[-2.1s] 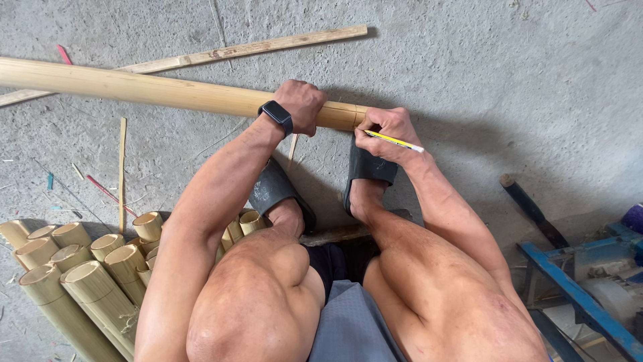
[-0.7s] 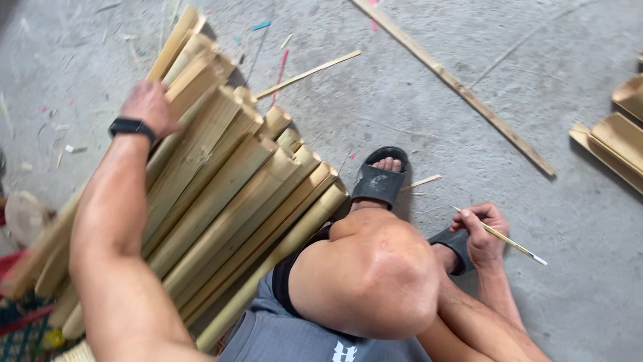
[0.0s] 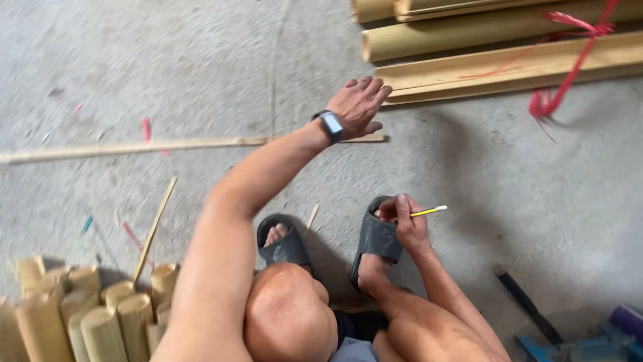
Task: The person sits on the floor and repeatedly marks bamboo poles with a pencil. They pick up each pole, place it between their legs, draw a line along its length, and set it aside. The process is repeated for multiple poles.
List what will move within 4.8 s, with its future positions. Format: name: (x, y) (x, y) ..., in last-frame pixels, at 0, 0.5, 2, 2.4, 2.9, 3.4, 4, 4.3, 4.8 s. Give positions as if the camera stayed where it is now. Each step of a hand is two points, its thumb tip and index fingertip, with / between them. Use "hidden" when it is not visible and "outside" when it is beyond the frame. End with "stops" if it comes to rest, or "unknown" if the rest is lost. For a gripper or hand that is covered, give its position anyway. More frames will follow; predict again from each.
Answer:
yellow pencil: (420, 213) (428, 208) (363, 159) (377, 160) (411, 116) (375, 99) (292, 134) (293, 166) (386, 197)
long thin bamboo measuring slat: (186, 145) (186, 145) (285, 161) (299, 155) (334, 118) (329, 110) (305, 140) (291, 166) (219, 198)
pale green split bamboo piece: (507, 66) (512, 72) (411, 57) (354, 79) (314, 106) (317, 115) (316, 148) (308, 176) (230, 204)
yellow split bamboo pole: (512, 84) (514, 82) (404, 83) stops
left hand: (374, 127)/(381, 87) (367, 102)/(368, 99) (194, 105)/(188, 96) (172, 139)/(161, 125) (126, 154)/(113, 145) (119, 166)/(113, 162) (205, 150)/(184, 132) (282, 170)/(281, 164) (227, 199)/(223, 197)
right hand: (401, 197)/(385, 209) (414, 199)/(399, 210) (392, 172)/(383, 169) (395, 174)/(390, 167) (408, 126)/(410, 115) (376, 106)/(374, 89) (311, 139)/(312, 141) (309, 170)/(310, 165) (390, 213)/(391, 195)

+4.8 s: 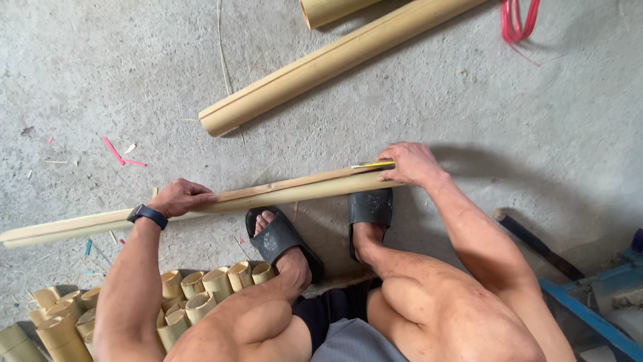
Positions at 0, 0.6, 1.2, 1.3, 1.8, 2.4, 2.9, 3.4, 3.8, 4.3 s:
yellow pencil: (374, 165) (418, 159) (399, 178) (398, 179) (411, 175) (411, 170) (381, 169) (371, 166) stops
long thin bamboo measuring slat: (206, 199) (204, 200) (206, 203) (206, 203) (207, 201) (196, 153) stops
pale green split bamboo piece: (206, 208) (213, 203) (213, 207) (213, 207) (217, 200) (214, 193) (197, 200) (191, 203) stops
left hand: (213, 198)/(211, 197) (195, 205)/(193, 204) (193, 208)/(191, 207) (193, 208)/(190, 206) (228, 183)/(228, 179) (315, 197)/(310, 176) (292, 201)/(294, 180) stops
right hand: (380, 181)/(379, 162) (389, 155)/(378, 171) (368, 184)/(373, 183) (368, 184)/(373, 184) (371, 179)/(375, 178) (373, 171)/(374, 175) (348, 176)/(351, 175) (341, 173)/(347, 173) (341, 174)/(348, 174) (344, 181)/(348, 180)

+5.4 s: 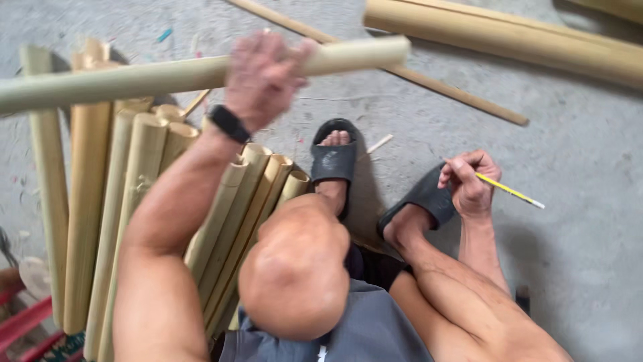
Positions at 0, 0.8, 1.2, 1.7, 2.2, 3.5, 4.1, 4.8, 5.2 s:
yellow pencil: (499, 186) (490, 179) (477, 176) (513, 151) (541, 160) (550, 170) (493, 188) (523, 195) outside
long thin bamboo measuring slat: (352, 50) (352, 50) (352, 50) (352, 50) (352, 50) (404, 111) (448, 164) (459, 170) (475, 162)
pale green split bamboo piece: (186, 75) (97, 188) (97, 188) (97, 188) (97, 188) (97, 188) (97, 188) (97, 188) hidden
yellow split bamboo pole: (522, 42) (522, 42) outside outside (604, 196) (409, 149) (437, 152) (507, 170) (559, 187)
left hand: (301, 84)/(307, 51) (296, 57)/(295, 23) (442, 50)/(470, 15) (386, 84)/(393, 62) (272, 156)/(263, 136) (243, 55)/(233, 39) (289, 59)/(279, 41) (280, 42)/(276, 39) (277, 49)/(272, 44)
right hand: (460, 162)/(461, 166) (471, 161)/(451, 164) (462, 166)/(447, 168) (492, 148)/(475, 143) (539, 142)/(516, 137) (529, 193)/(537, 181) (483, 191)/(491, 175) (519, 194)/(533, 190) outside

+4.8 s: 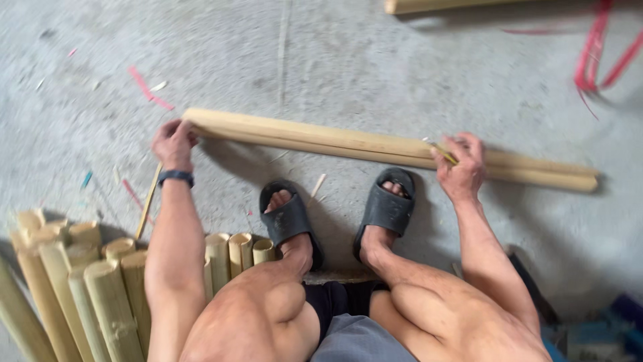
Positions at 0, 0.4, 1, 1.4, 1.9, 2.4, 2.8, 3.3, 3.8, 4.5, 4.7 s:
yellow pencil: (442, 152) (619, 168) (619, 168) (622, 163) (440, 145) (418, 165) (419, 165) (438, 181) (417, 186) (415, 186) (427, 188)
long thin bamboo measuring slat: (387, 155) (401, 142) (396, 153) (393, 149) (245, 137) (236, 147) stops
yellow split bamboo pole: (387, 148) (398, 142) (396, 147) (398, 144) (253, 133) (243, 146) (246, 145) (251, 145) (250, 146) (249, 146) (246, 151)
left hand: (187, 120)/(183, 119) (187, 126)/(180, 125) (180, 127)/(173, 124) (177, 124)/(165, 120) (342, 175)/(346, 141) (338, 173)/(341, 154) (336, 173)/(345, 158) (335, 178)/(346, 160) (335, 177)/(345, 160) (334, 180)/(346, 160) (343, 183)/(343, 162)
right hand: (438, 153)/(446, 144) (607, 155)/(604, 171) (594, 167)/(595, 173) (587, 163)/(584, 169) (417, 153)/(418, 160) (394, 171)/(398, 179) (394, 172)/(398, 180) (423, 165)/(403, 175) (385, 178)/(388, 181) (384, 177)/(389, 181) (395, 174)/(398, 179)

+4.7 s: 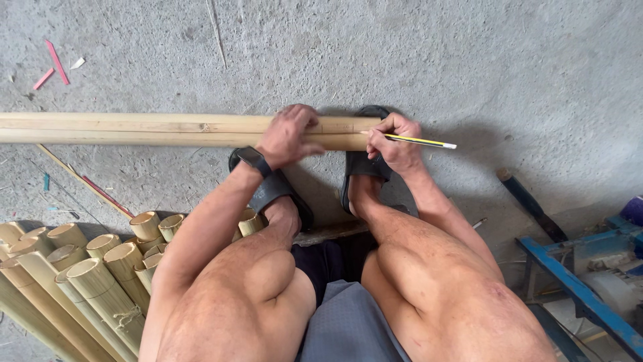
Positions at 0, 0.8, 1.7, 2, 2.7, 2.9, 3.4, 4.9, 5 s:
yellow pencil: (410, 140) (425, 134) (404, 122) stops
long thin bamboo measuring slat: (173, 127) (154, 20) stops
yellow split bamboo pole: (186, 131) (191, 122) (190, 120) (190, 121) (186, 121) (186, 121) (187, 117) (185, 128) (185, 129)
left hand: (314, 146)/(311, 121) (312, 129)/(322, 94) (312, 126)/(321, 101) (313, 126)/(321, 102) (312, 129)/(325, 102) (311, 133)/(325, 102) (308, 133)/(323, 101) (312, 134)/(314, 117) (313, 136)/(314, 119)
right hand: (371, 128)/(375, 134) (385, 120)/(396, 110) (363, 118)/(370, 121) (361, 116)/(369, 120) (362, 117)/(371, 119) (363, 120)/(372, 122) (364, 125)/(371, 125) (362, 120)/(369, 122) (362, 120)/(368, 122)

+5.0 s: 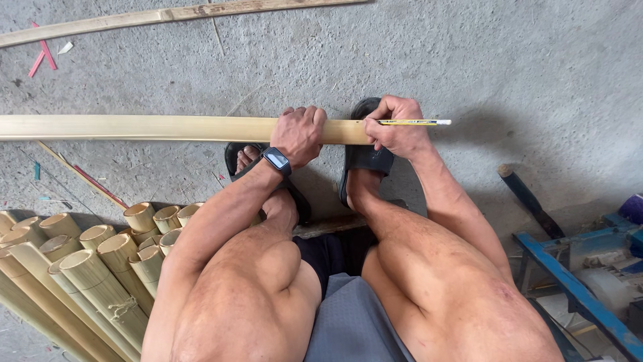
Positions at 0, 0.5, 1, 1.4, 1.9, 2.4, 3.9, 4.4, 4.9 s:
yellow pencil: (409, 123) (407, 121) (407, 123) (400, 131) (434, 129) (443, 134) (416, 146) (415, 156) (402, 147)
yellow split bamboo pole: (186, 128) (187, 130) (187, 130) (188, 128) (182, 111) (56, 172) hidden hidden hidden
left hand: (315, 136)/(317, 119) (317, 136)/(318, 121) (315, 134)/(317, 121) (316, 132)/(318, 121) (319, 118)/(327, 94) (242, 108)/(237, 91) outside outside outside
right hand: (366, 121)/(372, 124) (365, 121)/(373, 124) (366, 131)/(373, 133) (365, 139)/(373, 140) (391, 116)/(396, 121) (401, 115)/(404, 116) (374, 132)/(374, 138) (377, 142)/(377, 147) (364, 137)/(367, 140)

